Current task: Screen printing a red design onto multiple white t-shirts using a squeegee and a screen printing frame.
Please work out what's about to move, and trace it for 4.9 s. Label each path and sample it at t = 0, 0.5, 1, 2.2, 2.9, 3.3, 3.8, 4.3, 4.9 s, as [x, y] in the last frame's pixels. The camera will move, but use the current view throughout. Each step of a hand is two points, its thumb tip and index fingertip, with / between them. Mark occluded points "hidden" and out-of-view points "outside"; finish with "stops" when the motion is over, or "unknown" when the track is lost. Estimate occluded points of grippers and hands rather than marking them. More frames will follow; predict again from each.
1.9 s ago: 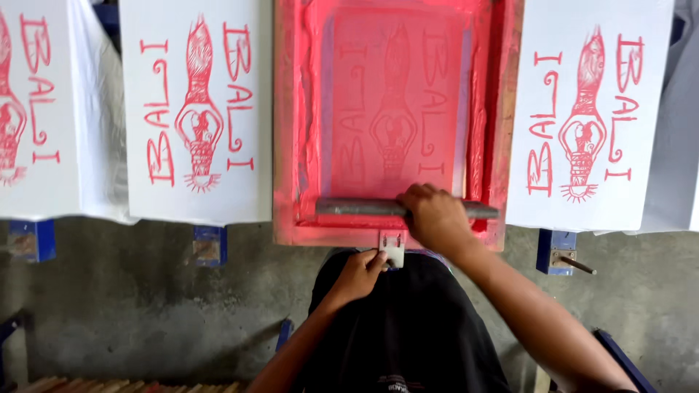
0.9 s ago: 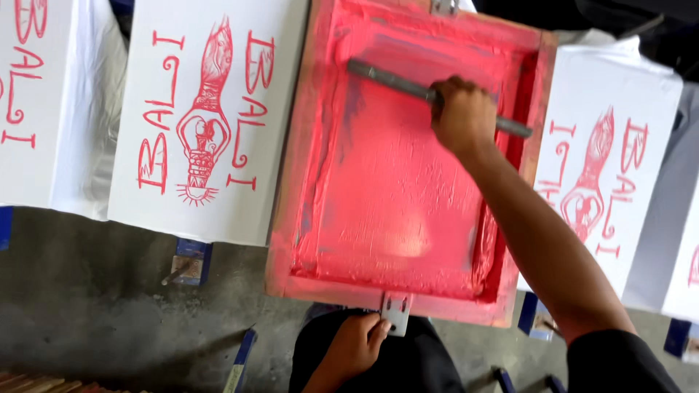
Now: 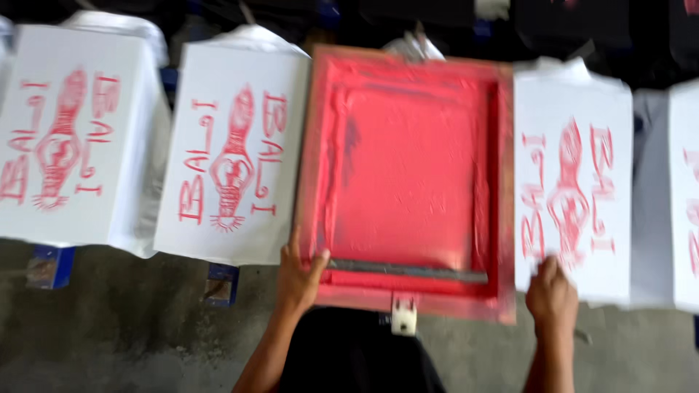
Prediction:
wooden screen printing frame with red ink: [408, 180] [408, 203] [380, 184] [367, 161] stops
long dark squeegee: [406, 271] [406, 271] [406, 271] [406, 271] [378, 68] [368, 259] [366, 266] [367, 263] [369, 250]
left hand: [325, 251]/[297, 225] [312, 298]/[285, 267] [276, 261]/[254, 236] [276, 250]/[252, 227] [316, 65]/[320, 45] [296, 260]/[308, 250] outside outside [347, 305]/[339, 324]
right hand: [542, 274]/[541, 273] [535, 272]/[526, 304] [497, 265]/[488, 282] [415, 288]/[427, 252] [419, 84]/[441, 66] [416, 264]/[427, 257] [381, 273]/[382, 260] [372, 274]/[367, 257] [363, 257]/[361, 245]

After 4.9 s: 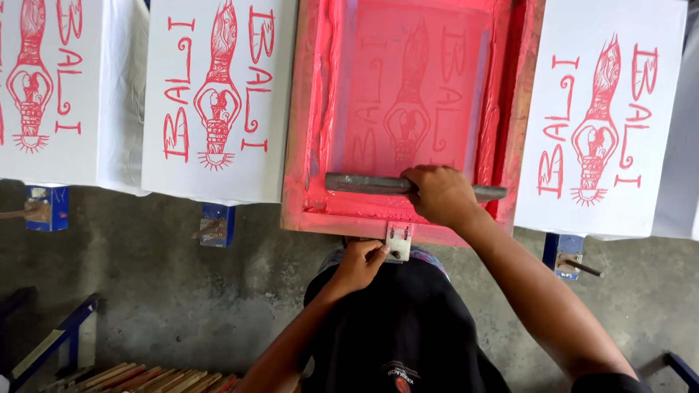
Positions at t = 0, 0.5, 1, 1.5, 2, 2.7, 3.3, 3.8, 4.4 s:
wooden screen printing frame with red ink: [413, 85] [409, 95] [408, 103] [392, 116] [397, 111] [350, 126] [395, 98] [392, 104] [392, 104]
long dark squeegee: [415, 187] [425, 223] [426, 22] [400, 178] [377, 204] [377, 204] [377, 204] [377, 204] outside
left hand: [388, 245]/[380, 264] [392, 257]/[377, 274] [389, 254]/[376, 269] [290, 188]/[289, 194] [312, 192]/[285, 159] [240, 230]/[222, 197] [303, 191]/[280, 165] [301, 203]/[262, 171] outside
right hand: [410, 194]/[407, 181] [420, 236]/[409, 213] [425, 21]/[418, 24] [399, 190]/[392, 179] [545, 190]/[546, 219] [493, 205]/[476, 241] [501, 207]/[490, 215] [417, 221]/[441, 180] outside

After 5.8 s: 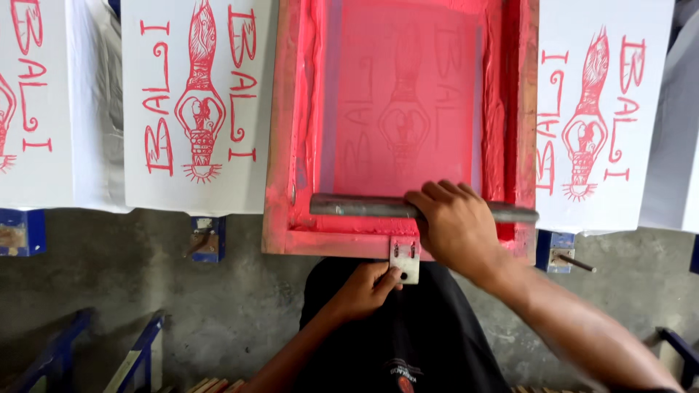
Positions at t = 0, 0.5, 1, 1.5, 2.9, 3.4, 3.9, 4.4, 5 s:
wooden screen printing frame with red ink: [404, 98] [403, 107] [406, 113] [397, 109] [405, 91] [394, 118] [393, 134] [391, 134] [392, 140]
long dark squeegee: [424, 209] [413, 139] [415, 87] [389, 210] [398, 207] stops
left hand: [399, 271]/[397, 285] [392, 264]/[393, 276] [383, 264]/[380, 278] [304, 198]/[280, 174] [285, 193]/[260, 171] [297, 198]/[274, 174] [291, 202]/[277, 175] [295, 201]/[283, 173] [297, 201]/[286, 173]
right hand: [421, 215]/[407, 197] [411, 136]/[398, 132] [411, 89]/[397, 75] [419, 212]/[419, 187] [533, 216]/[527, 215] [519, 212]/[500, 228] [500, 266]/[481, 282] [491, 300]/[468, 292] [473, 343]/[454, 343]

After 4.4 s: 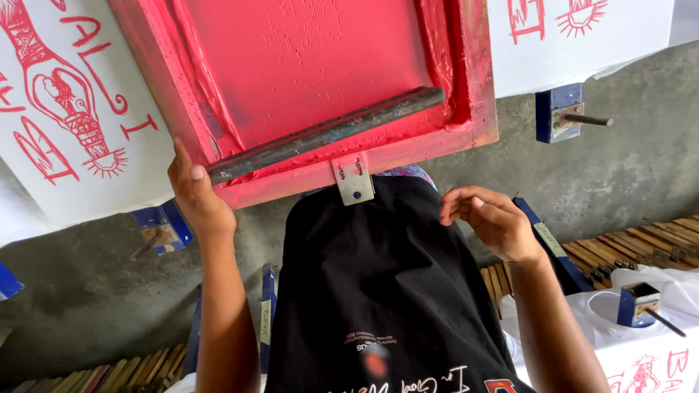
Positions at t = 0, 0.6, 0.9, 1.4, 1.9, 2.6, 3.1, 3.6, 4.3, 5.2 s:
wooden screen printing frame with red ink: [306, 31] [310, 39] [310, 39] [310, 21] outside outside outside outside outside outside
long dark squeegee: [325, 134] [325, 134] [325, 134] [325, 134] [325, 134] outside [332, 86] [326, 124] [351, 148] outside
left hand: [194, 172]/[177, 139] [195, 171]/[180, 137] [193, 172]/[182, 138] [206, 170]/[177, 144] [208, 153]/[181, 144] outside [250, 138]/[242, 116] [318, 192]/[305, 218] [345, 210]/[354, 237] [324, 201]/[316, 223]
right hand: [474, 202]/[447, 201] [457, 262]/[436, 268] [460, 247]/[436, 244] [494, 122]/[478, 142] [452, 122]/[471, 87] outside [408, 80]/[423, 42] [387, 125]/[393, 100] [355, 158]/[333, 138] outside

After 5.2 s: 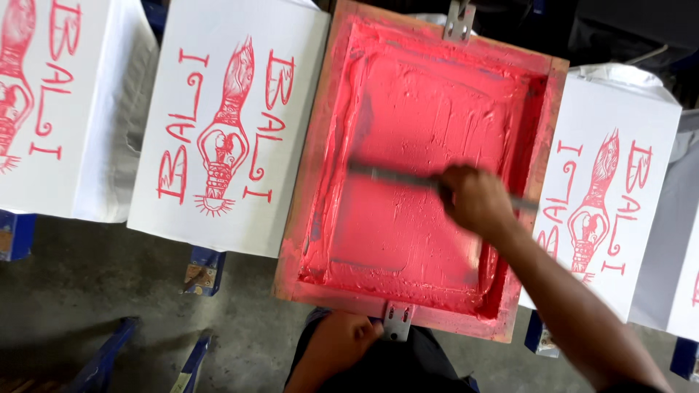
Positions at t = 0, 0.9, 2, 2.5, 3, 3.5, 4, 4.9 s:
wooden screen printing frame with red ink: [421, 172] [452, 192] [393, 148] stops
long dark squeegee: [442, 187] [459, 328] [459, 328] [377, 263] [416, 127] [447, 34] [475, 198] [416, 22]
left hand: [381, 329]/[365, 343] [355, 307]/[318, 249] [281, 249]/[260, 212] [288, 243]/[259, 216] [334, 120]/[337, 99] [365, 19]/outside [474, 125]/[501, 130] [329, 34]/[336, 4]
right hand: [443, 188]/[437, 184] [579, 317]/[541, 347] [497, 283]/[480, 286] [419, 295]/[445, 261] [458, 155]/[489, 140] [499, 86]/[513, 71] [454, 276]/[480, 283] [465, 60]/[486, 32]

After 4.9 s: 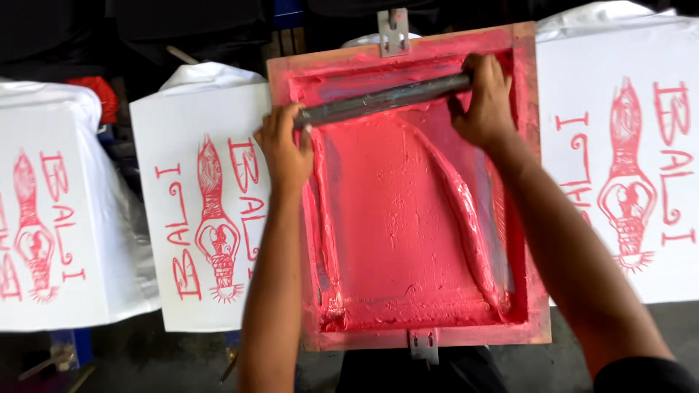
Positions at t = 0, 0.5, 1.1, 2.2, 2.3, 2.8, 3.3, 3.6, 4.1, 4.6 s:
wooden screen printing frame with red ink: [413, 191] [413, 191] [413, 191] [413, 191] [413, 191] [407, 187] [404, 211] [407, 216] [406, 224] [393, 256]
long dark squeegee: [386, 99] [326, 247] [419, 115] [427, 328] [426, 331] [428, 314] [452, 384] [432, 341] [394, 172] [400, 368]
left hand: [308, 132]/[304, 107] [369, 318]/[322, 324] [342, 167]/[338, 144] [346, 340]/[359, 334] [344, 345]/[357, 337] [421, 368]/[423, 388] outside outside outside [314, 363]/[276, 334]
right hand: [453, 101]/[465, 69] [336, 185]/[304, 174] [472, 105]/[492, 65] [487, 320]/[509, 322] [484, 320]/[507, 322] [443, 319]/[448, 308] [466, 391]/[461, 377] [446, 340]/[441, 332] [420, 161]/[408, 170] [417, 368]/[400, 350]

